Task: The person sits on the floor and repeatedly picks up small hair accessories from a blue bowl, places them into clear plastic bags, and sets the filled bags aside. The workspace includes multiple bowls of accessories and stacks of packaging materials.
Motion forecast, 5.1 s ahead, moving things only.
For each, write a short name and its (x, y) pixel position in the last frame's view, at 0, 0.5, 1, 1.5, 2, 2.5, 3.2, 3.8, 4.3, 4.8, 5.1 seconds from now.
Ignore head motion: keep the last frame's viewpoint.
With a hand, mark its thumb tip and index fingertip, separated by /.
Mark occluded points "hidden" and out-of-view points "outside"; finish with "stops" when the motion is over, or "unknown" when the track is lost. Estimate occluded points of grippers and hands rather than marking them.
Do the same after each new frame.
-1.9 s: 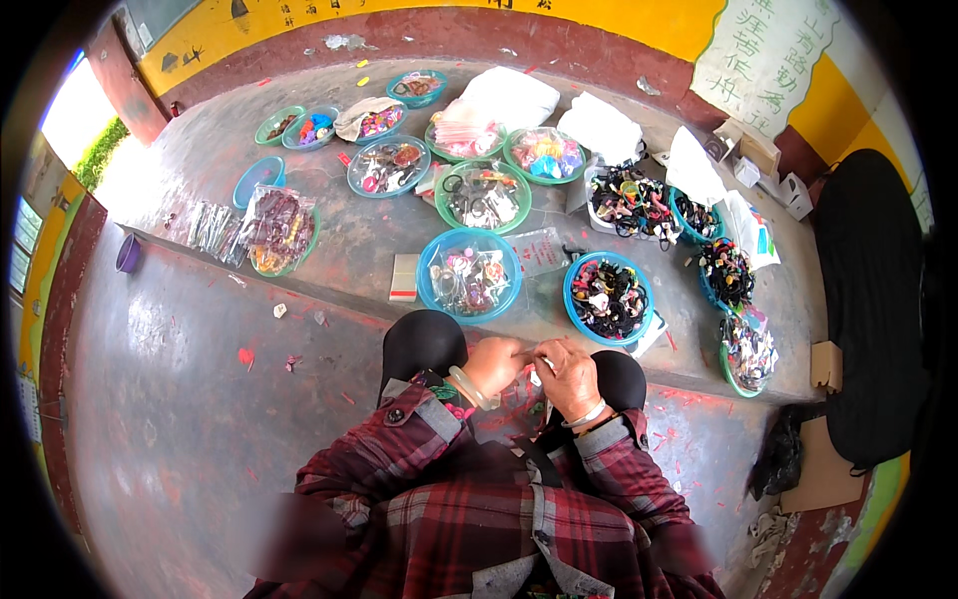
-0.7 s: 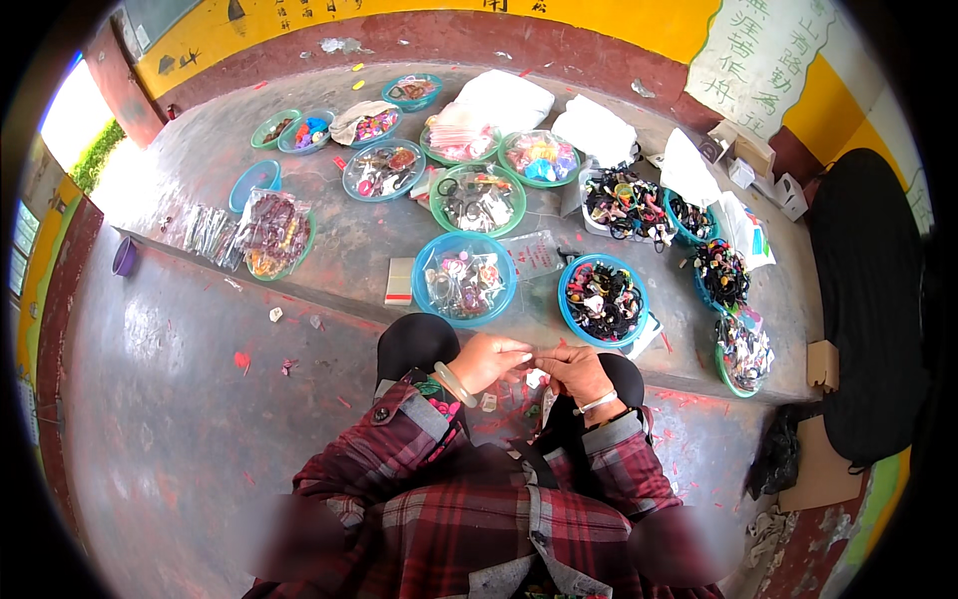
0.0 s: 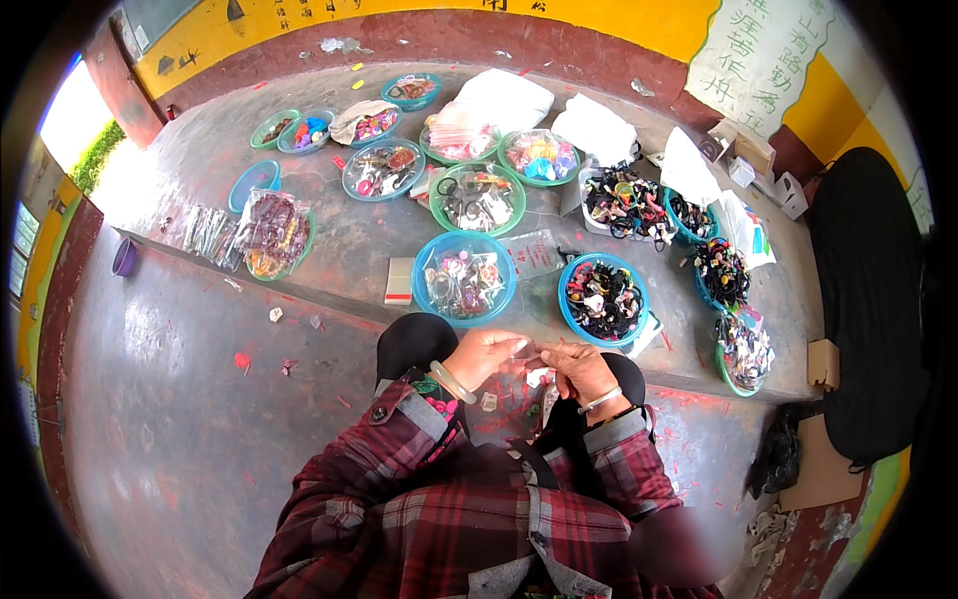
black hair tie: hidden hidden hidden hidden hidden hidden hidden hidden (629, 318) (641, 298) (640, 280)
left hand: (519, 344)/(528, 340) (523, 346)/(539, 341) (526, 345)/(535, 334) (533, 369)/(539, 342) (526, 352)/(528, 342) (522, 340)/(527, 339) (517, 344)/(522, 341) (515, 348)/(515, 345) (513, 353)/(515, 349) (515, 348)/(518, 343) (517, 345)/(520, 340)
right hand: (546, 354)/(536, 352) (555, 350)/(540, 353) (549, 354)/(537, 355) (537, 367)/(533, 357) (531, 369)/(530, 362) (529, 370)/(527, 348) (536, 362)/(534, 345) (652, 316)/(652, 303) (630, 317)/(636, 310) (650, 297)/(650, 296) (652, 279)/(651, 276)

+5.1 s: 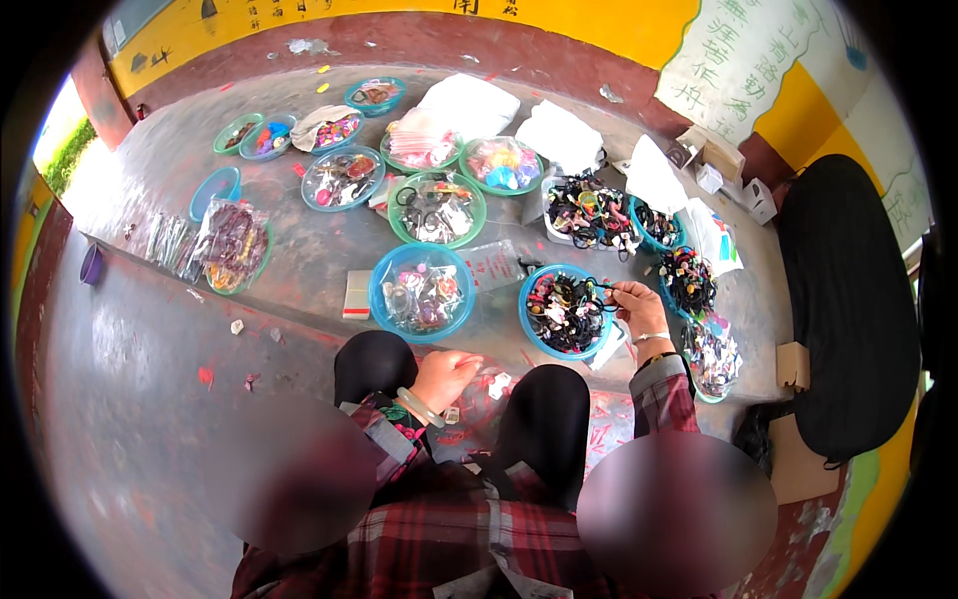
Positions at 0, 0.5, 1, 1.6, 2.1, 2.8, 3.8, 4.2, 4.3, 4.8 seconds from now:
black hair tie: (602, 294) (486, 350) (491, 364) (492, 364) (490, 373) (495, 373) (490, 387) (485, 385) (485, 381) (497, 376)
left hand: (475, 363)/(479, 357) (476, 364)/(474, 362) (479, 371)/(481, 363) (481, 367)/(485, 366) (487, 371)/(486, 372) (485, 363)/(496, 372) (483, 357)/(497, 367) (476, 347)/(493, 354) stops
right hand: (614, 292)/(613, 289) (515, 343)/(511, 334) (507, 356)/(497, 351) (511, 356)/(503, 350) (504, 370)/(497, 369) (504, 376)/(498, 362) (499, 374)/(490, 366) (512, 354)/(508, 337) (508, 353)/(511, 335) (517, 338)/(511, 346)

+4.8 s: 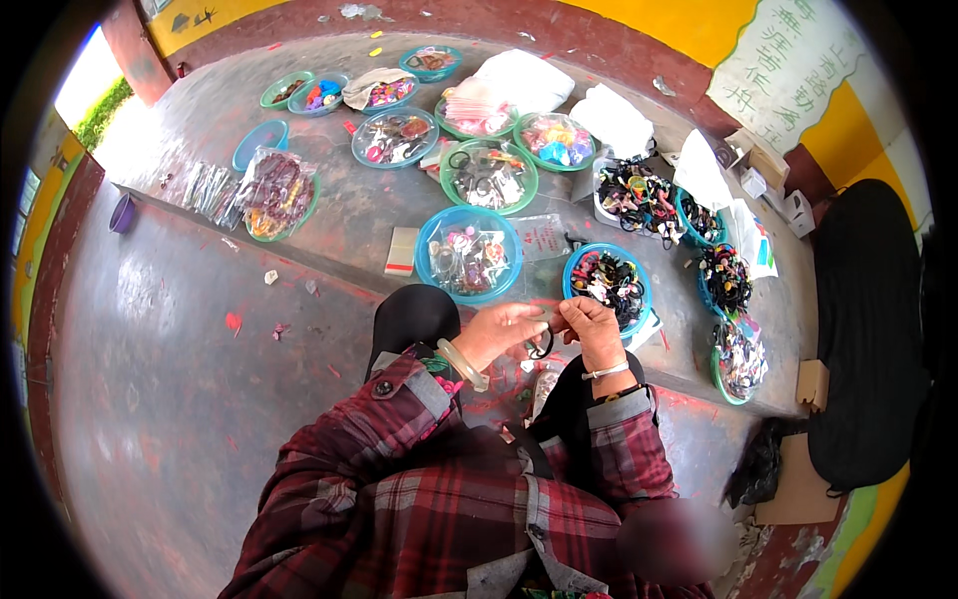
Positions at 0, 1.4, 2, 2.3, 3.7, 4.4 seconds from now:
left hand: (535, 321)/(544, 315) (519, 310)/(528, 309) (516, 305)/(526, 305) (522, 314)/(532, 314) (524, 329)/(528, 325) (523, 331)/(531, 325)
right hand: (564, 305)/(557, 313) (553, 309)/(548, 313) (562, 305)/(562, 303) (545, 317)/(546, 309) (538, 327)/(538, 320) (537, 329)/(537, 326)

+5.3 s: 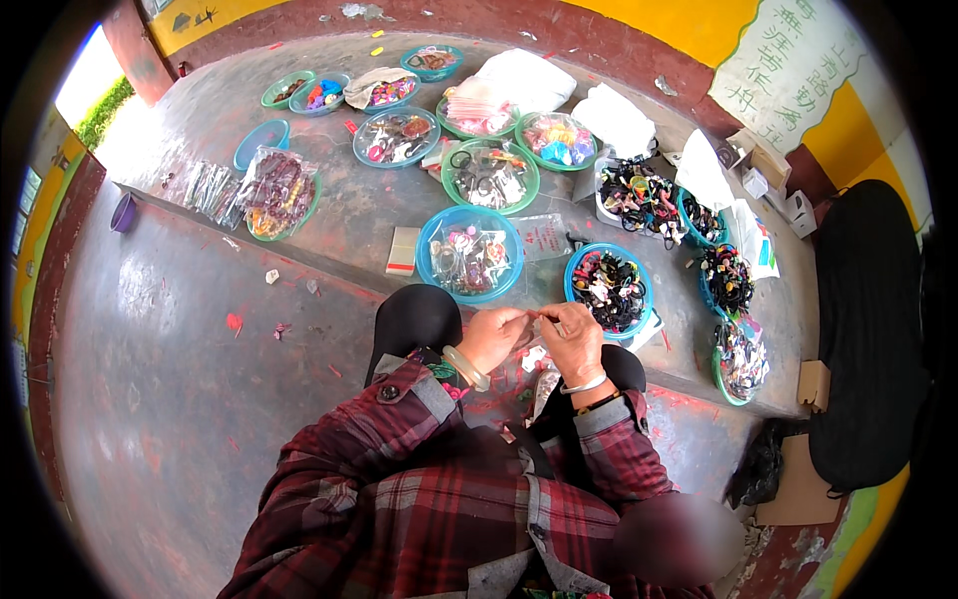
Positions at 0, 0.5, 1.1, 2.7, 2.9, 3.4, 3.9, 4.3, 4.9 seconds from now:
small clear plastic bag: (528, 337) (528, 339) (528, 337) (514, 334) (524, 338) (527, 333) (534, 346) (537, 347) (541, 354)
black hair tie: (525, 338) hidden hidden (513, 340) (523, 344) (528, 341) (535, 352) (538, 353) (544, 362)
right hand: (545, 321)/(545, 314) (538, 327)/(537, 321) (559, 320)/(559, 317) (678, 402)/(668, 405) (685, 361)/(675, 357) (547, 320)/(547, 320) (549, 326)/(549, 321) (552, 330)/(548, 321) (556, 335)/(552, 331)

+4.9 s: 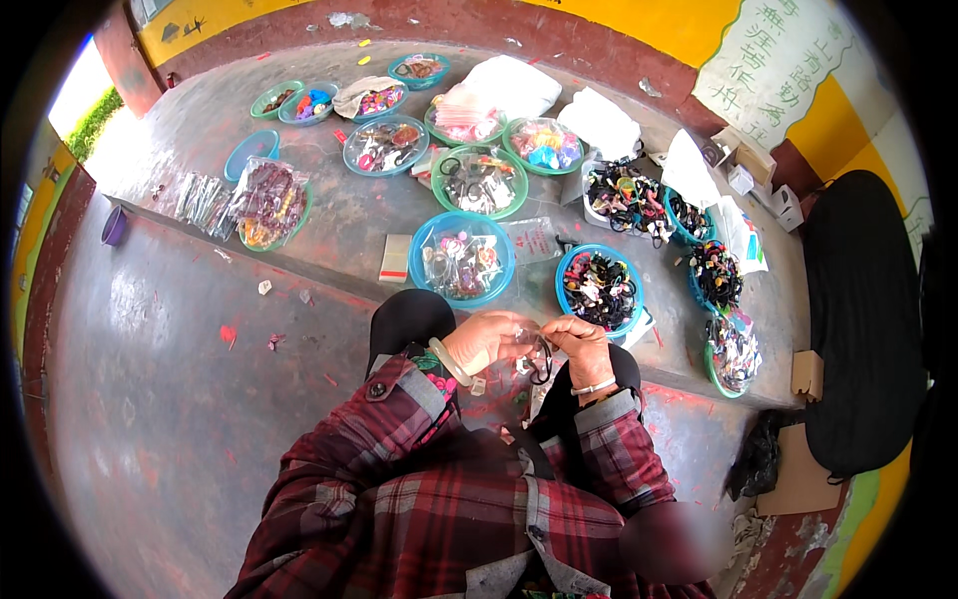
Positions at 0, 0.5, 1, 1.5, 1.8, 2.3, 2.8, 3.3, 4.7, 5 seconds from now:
small clear plastic bag: (536, 353) (534, 352) (532, 350) (530, 351) (528, 349) (529, 355) (534, 343) (529, 355) (466, 277) (466, 277)
black hair tie: (539, 361) (535, 358) (535, 355) (533, 357) (529, 355) (532, 361) (535, 354) (532, 359) (468, 285) (468, 285)
left hand: (518, 318)/(535, 327) (519, 322)/(530, 329) (526, 330)/(532, 332) (524, 325)/(527, 336) (520, 321)/(526, 330) (523, 330)/(526, 336) (521, 317)/(527, 325) (525, 330)/(527, 339) (382, 260)/(382, 262) (390, 276)/(375, 279)
right hand: (550, 335)/(545, 330) (553, 336)/(543, 326) (540, 331)/(542, 329) (549, 327)/(545, 327) (564, 314)/(559, 320) (543, 335)/(540, 335) (557, 320)/(549, 328) (547, 327)/(541, 330) (540, 320)/(528, 329) (532, 323)/(523, 331)

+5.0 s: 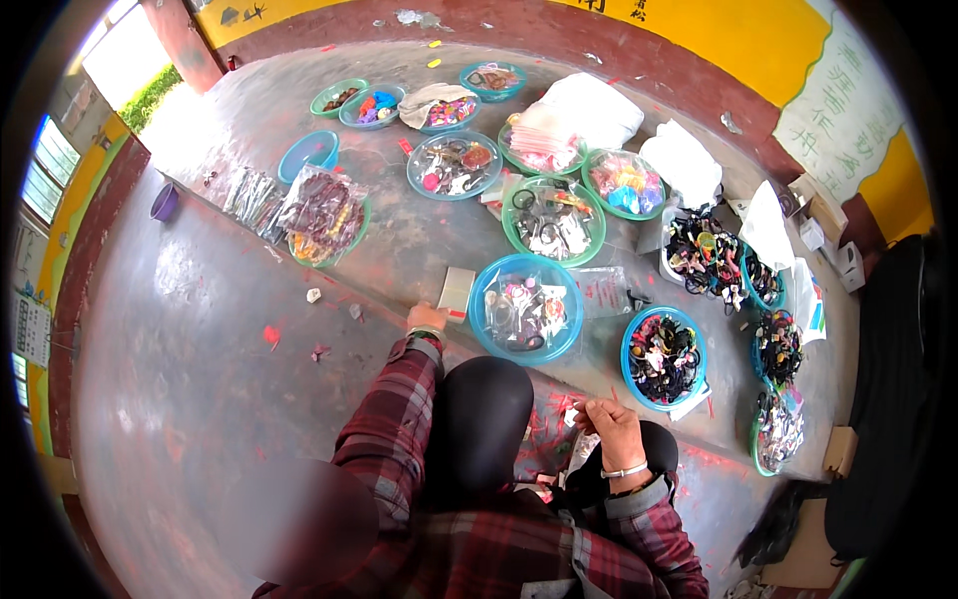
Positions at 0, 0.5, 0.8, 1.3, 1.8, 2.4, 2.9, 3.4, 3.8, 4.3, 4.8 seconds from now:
stack of plastic bags with red stripe: (455, 294) (457, 288) (447, 289) (588, 393) (586, 445) (585, 453) (580, 451) (579, 456) stops
left hand: (447, 308)/(430, 308) (450, 304)/(434, 297) (450, 301)/(445, 296) (567, 405)/(570, 391) (580, 424)/(587, 421) (582, 437)/(593, 430) (580, 432)/(588, 427) (582, 439)/(588, 433) stops
right hand: (592, 402)/(580, 408) (588, 403)/(573, 410) (588, 401)/(575, 408) (628, 395)/(611, 376) (597, 413)/(602, 404) (602, 409)/(602, 406) (601, 408)/(600, 400) (600, 412)/(600, 409) (600, 419)/(606, 405) (597, 415)/(602, 407) (605, 419)/(609, 417)

